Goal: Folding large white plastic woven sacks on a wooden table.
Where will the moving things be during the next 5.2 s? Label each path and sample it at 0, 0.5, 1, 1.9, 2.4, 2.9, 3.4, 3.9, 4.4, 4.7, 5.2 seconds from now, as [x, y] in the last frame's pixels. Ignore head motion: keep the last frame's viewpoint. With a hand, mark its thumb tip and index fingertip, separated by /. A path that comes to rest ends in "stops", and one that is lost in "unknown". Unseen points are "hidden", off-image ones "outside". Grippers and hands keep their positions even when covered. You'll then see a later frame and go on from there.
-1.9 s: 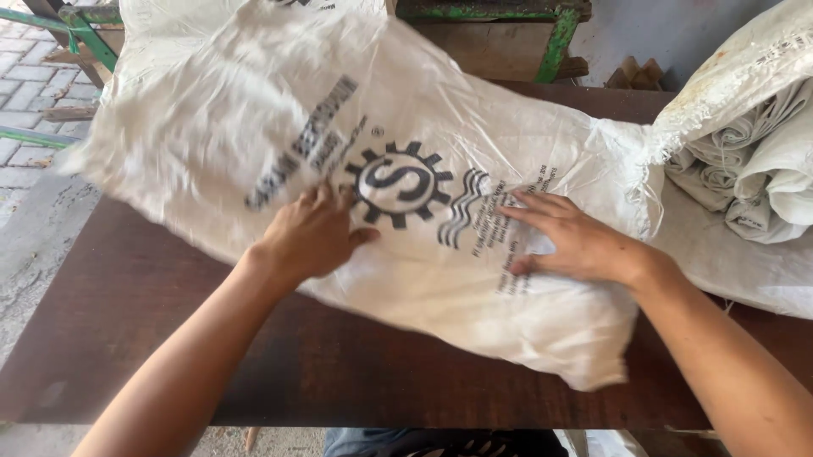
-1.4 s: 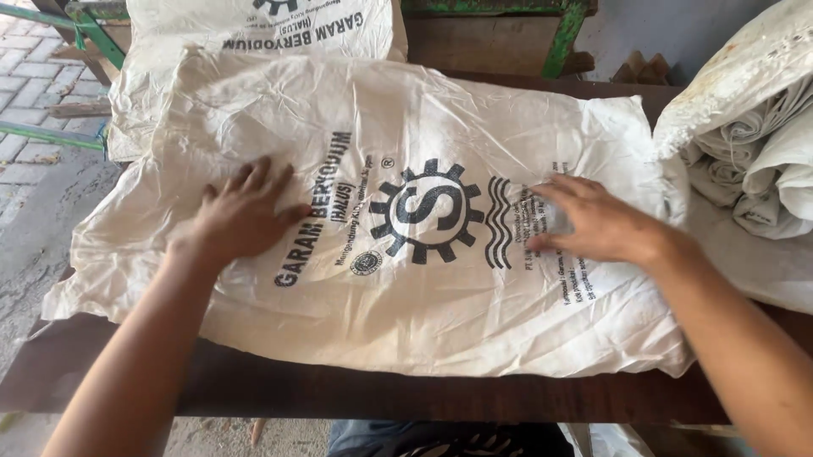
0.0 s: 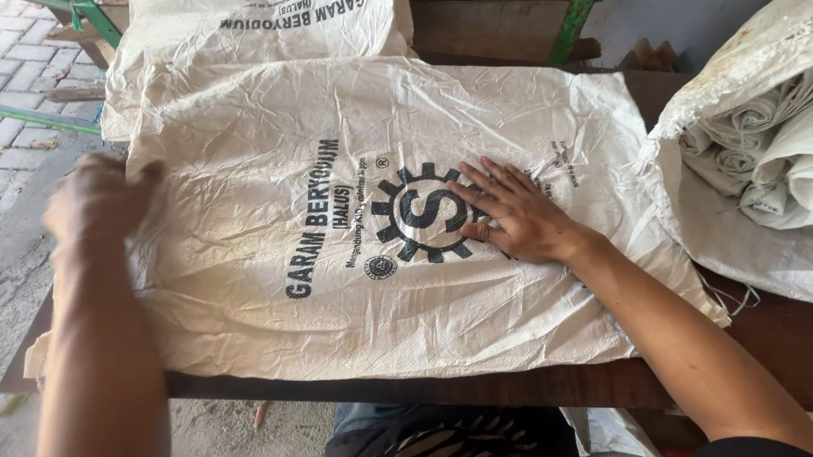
white woven sack with printed logo: [375, 218] [375, 219] [376, 209] [529, 232] [536, 222] [491, 239] [479, 239] stops
left hand: [161, 165]/[115, 166] [135, 180]/[126, 190] outside [545, 106]/[559, 86] [420, 153]/[382, 122] [363, 163]/[329, 114] [419, 214]/[405, 154] [375, 191]/[376, 153] [333, 194]/[350, 187] [328, 205]/[348, 191] [348, 176]/[330, 139]
right hand: [465, 234]/[451, 181] [463, 234]/[452, 180] [464, 231]/[453, 180] [598, 159]/[598, 137] [642, 178]/[667, 141] [589, 183]/[608, 137] [528, 213]/[528, 159] [553, 201]/[550, 167] [567, 194]/[557, 184] [571, 194]/[556, 189] [552, 201]/[561, 177]

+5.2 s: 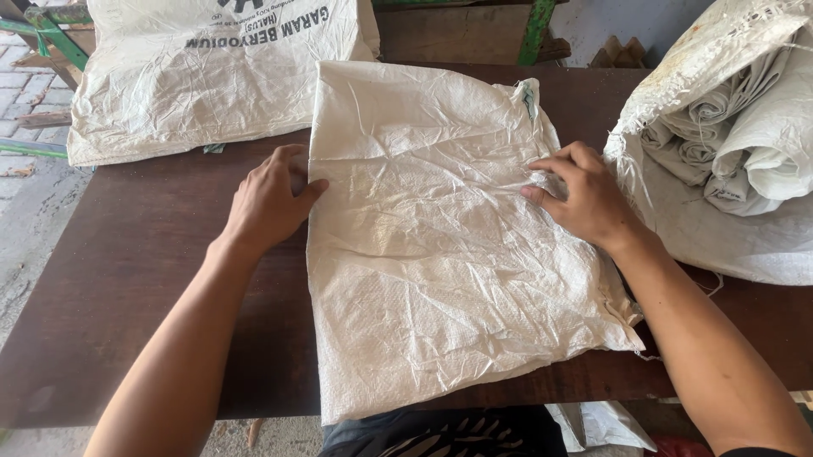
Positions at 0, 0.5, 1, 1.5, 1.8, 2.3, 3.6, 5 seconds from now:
white woven sack with printed logo: [452, 236] [440, 218] [439, 177] [430, 177] [429, 185] [451, 208] [492, 211] [441, 191]
left hand: [323, 184]/[303, 148] [297, 144]/[289, 120] [342, 193]/[346, 185] [248, 129]/[213, 93] [248, 125]/[222, 89] [242, 119]/[240, 110] [307, 192]/[293, 195] [288, 162]/[293, 131]
right hand: [523, 196]/[531, 173] [510, 283]/[490, 209] [509, 209]/[516, 176] [519, 287]/[485, 219] [532, 294]/[489, 241] [525, 280]/[549, 244] [570, 253]/[588, 221] [552, 245]/[557, 200]

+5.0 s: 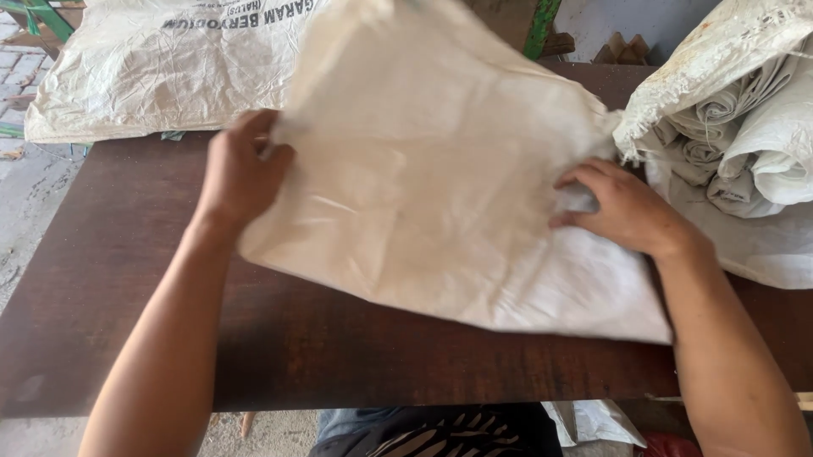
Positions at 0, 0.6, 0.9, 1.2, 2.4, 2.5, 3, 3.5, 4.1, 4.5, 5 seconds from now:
white woven sack with printed logo: [445, 184] [404, 200] [379, 186] [384, 181] [376, 189] [378, 196] [364, 177] [368, 179] [364, 172] [383, 171] [414, 170]
left hand: [288, 152]/[293, 120] [247, 150]/[235, 145] [212, 145]/[196, 138] [215, 139]/[208, 135] [218, 164]/[230, 160] [219, 170]/[235, 167] [200, 140]/[210, 136] [201, 133]/[207, 129] [207, 96]/[247, 76] [260, 125]/[306, 92] [334, 158]/[333, 134]
right hand: [555, 241]/[561, 196] [570, 169]/[607, 116] [604, 151]/[632, 130] [529, 193]/[549, 187] [501, 264]/[479, 213] [511, 271]/[482, 219] [513, 250]/[497, 206] [436, 329]/[414, 287] [432, 342]/[396, 293] stops

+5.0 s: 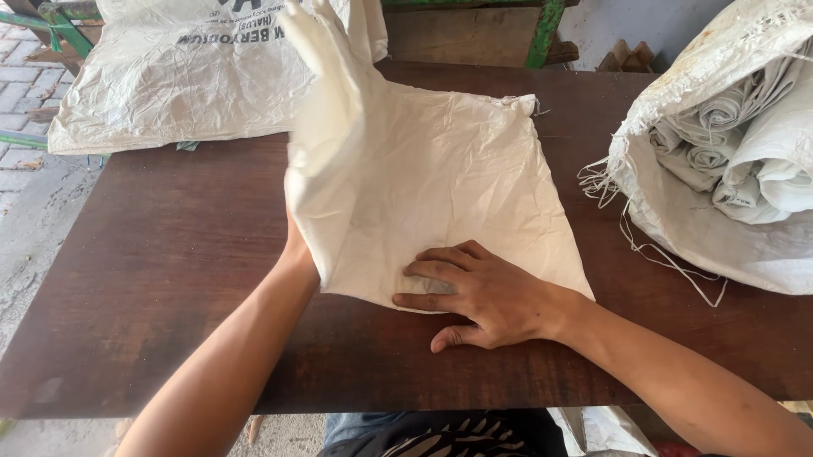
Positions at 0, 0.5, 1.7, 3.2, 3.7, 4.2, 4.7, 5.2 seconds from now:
white woven sack with printed logo: [419, 178] [464, 166] [481, 162] [463, 148] [468, 152] [450, 173] [456, 178] [463, 183]
left hand: [341, 165]/[340, 141] [420, 195]/[413, 147] [460, 277]/[473, 209] [436, 272]/[432, 197] [434, 277]/[424, 201] [462, 321]/[470, 290] [327, 152]/[314, 150] [322, 210]/[314, 211]
right hand: [434, 352]/[395, 302] [436, 351]/[393, 304] [548, 233]/[527, 216] [520, 254]/[529, 239] [510, 287]/[535, 268] [537, 238]/[572, 222] [537, 232]/[569, 189] [564, 213]/[591, 177]

